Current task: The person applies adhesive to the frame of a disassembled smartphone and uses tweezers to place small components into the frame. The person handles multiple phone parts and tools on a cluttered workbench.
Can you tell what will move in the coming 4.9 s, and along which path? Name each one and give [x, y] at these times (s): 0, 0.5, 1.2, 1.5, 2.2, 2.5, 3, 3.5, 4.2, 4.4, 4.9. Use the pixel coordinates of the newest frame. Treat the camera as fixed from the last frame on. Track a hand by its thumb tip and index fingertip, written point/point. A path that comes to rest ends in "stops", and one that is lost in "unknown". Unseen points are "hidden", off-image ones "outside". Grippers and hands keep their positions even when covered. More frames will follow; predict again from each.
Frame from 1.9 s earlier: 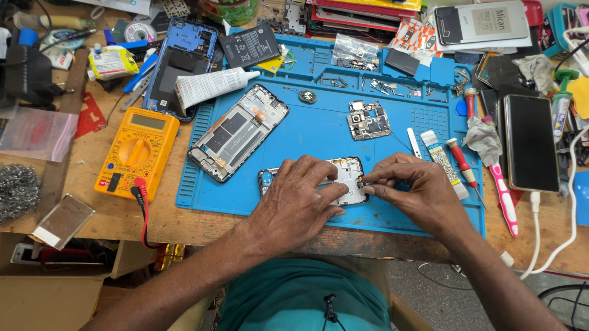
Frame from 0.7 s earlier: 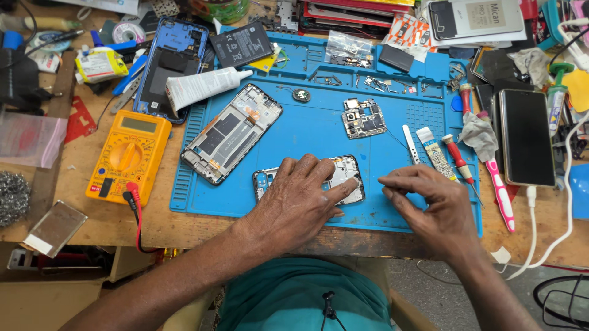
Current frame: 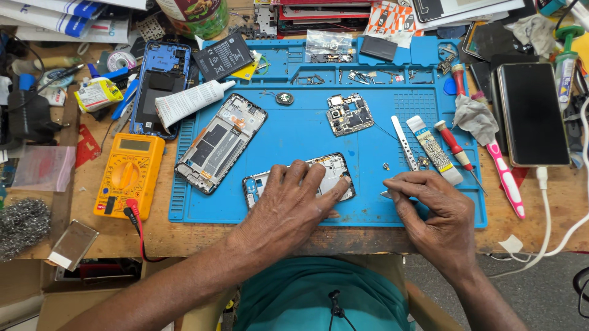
silver phone mid-frame: [300, 181] [300, 185] [301, 185] [312, 176] [323, 172] [321, 172] [330, 175] stops
metal tweezers: [407, 150] [407, 150] [407, 150] [407, 150] [407, 150] [407, 150] [407, 150] [463, 111] [330, 162] stops
small scalpel blade: [387, 194] [353, 185] [398, 203] stops
left hand: [336, 217]/[347, 181] [315, 214]/[303, 160] [309, 213]/[301, 159] [298, 169]/[309, 140] [246, 214]/[245, 185] [243, 193]/[264, 166] [259, 192]/[277, 167] [244, 201]/[264, 172] [245, 195]/[266, 172] stops
right hand: [394, 197]/[388, 183] [363, 206]/[354, 182] [373, 206]/[370, 179] [345, 226]/[364, 176] [339, 201]/[310, 151] [313, 188]/[292, 164] [438, 161]/[437, 153] [457, 156]/[467, 118] [302, 174]/[298, 166] [305, 172]/[301, 165] [307, 176]/[304, 168]

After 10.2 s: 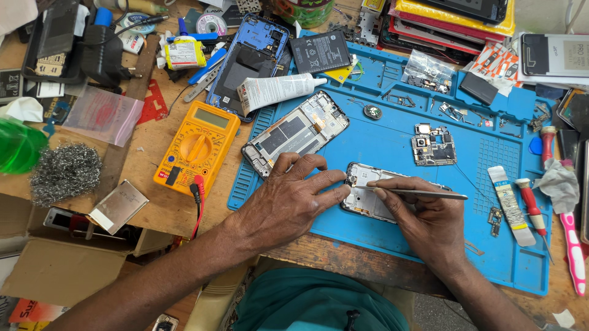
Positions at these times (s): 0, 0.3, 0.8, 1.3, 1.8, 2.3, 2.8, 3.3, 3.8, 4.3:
metal tweezers: [412, 192] [412, 193] [411, 196] [410, 197] [408, 198] [413, 193] [411, 198] [411, 197] [412, 195] [407, 205]

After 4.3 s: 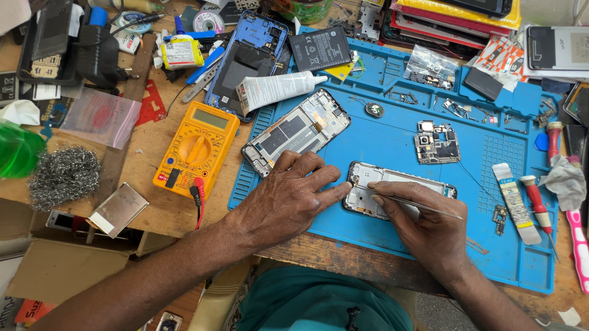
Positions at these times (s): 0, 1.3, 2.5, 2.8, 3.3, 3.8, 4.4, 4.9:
metal tweezers: [410, 202] [411, 197] [438, 195] [412, 206] [409, 214] [409, 217] [410, 213] [557, 210]
left hand: [324, 202]/[347, 184] [324, 203]/[347, 185] [322, 204]/[348, 185] [322, 204]/[348, 184] [324, 205]/[346, 184] [323, 205]/[346, 184] [325, 206]/[346, 184] [334, 215]/[351, 171]
right hand: [382, 201]/[378, 187] [384, 198]/[377, 186] [397, 193]/[396, 182] [384, 204]/[380, 191] [379, 209]/[377, 194] [382, 210]/[378, 196] [384, 208]/[380, 194] [524, 204]/[528, 184]

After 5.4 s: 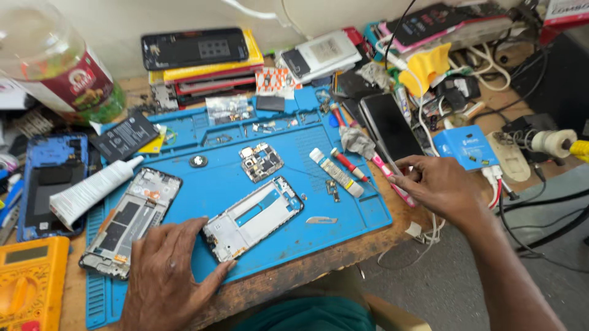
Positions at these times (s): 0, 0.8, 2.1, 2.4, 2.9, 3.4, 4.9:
silver phone mid-frame: [254, 220] [251, 223] [251, 223] [251, 223] [251, 223] [251, 223] [236, 223]
metal tweezers: [391, 165] [371, 191] stops
crumpled grey cloth: [357, 142] [272, 242] [242, 248] [242, 252] [274, 220] [257, 242] [225, 268]
left hand: [228, 268]/[203, 217] [233, 287]/[201, 252] [219, 286]/[202, 252] [219, 285]/[203, 252] [217, 286]/[202, 255] [217, 288]/[200, 253] [208, 297]/[197, 271]
right hand: [396, 177]/[401, 161] [265, 247]/[249, 237] [243, 253]/[222, 249] [241, 258]/[223, 249] [267, 223]/[253, 225] [247, 241]/[237, 232] [237, 271]/[217, 262]

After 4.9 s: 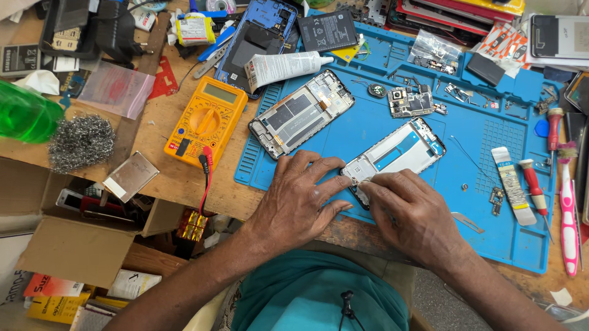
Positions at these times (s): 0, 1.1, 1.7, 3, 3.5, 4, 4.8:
silver phone mid-frame: [394, 162] [393, 161] [394, 159] [394, 159] [394, 159] [404, 162] [395, 190]
crumpled grey cloth: [363, 195] [366, 193] hidden [554, 151] stops
left hand: [347, 209]/[349, 181] [342, 206]/[353, 183] [340, 206]/[351, 183] [348, 218]/[365, 190] [377, 214]/[372, 154] [367, 190]/[362, 135] [366, 172]/[366, 153]
right hand: [374, 204]/[365, 185] [381, 192]/[371, 178] [376, 202]/[365, 185] [470, 215]/[478, 197] [440, 206]/[439, 164] [411, 201]/[397, 129] [400, 229]/[417, 148]

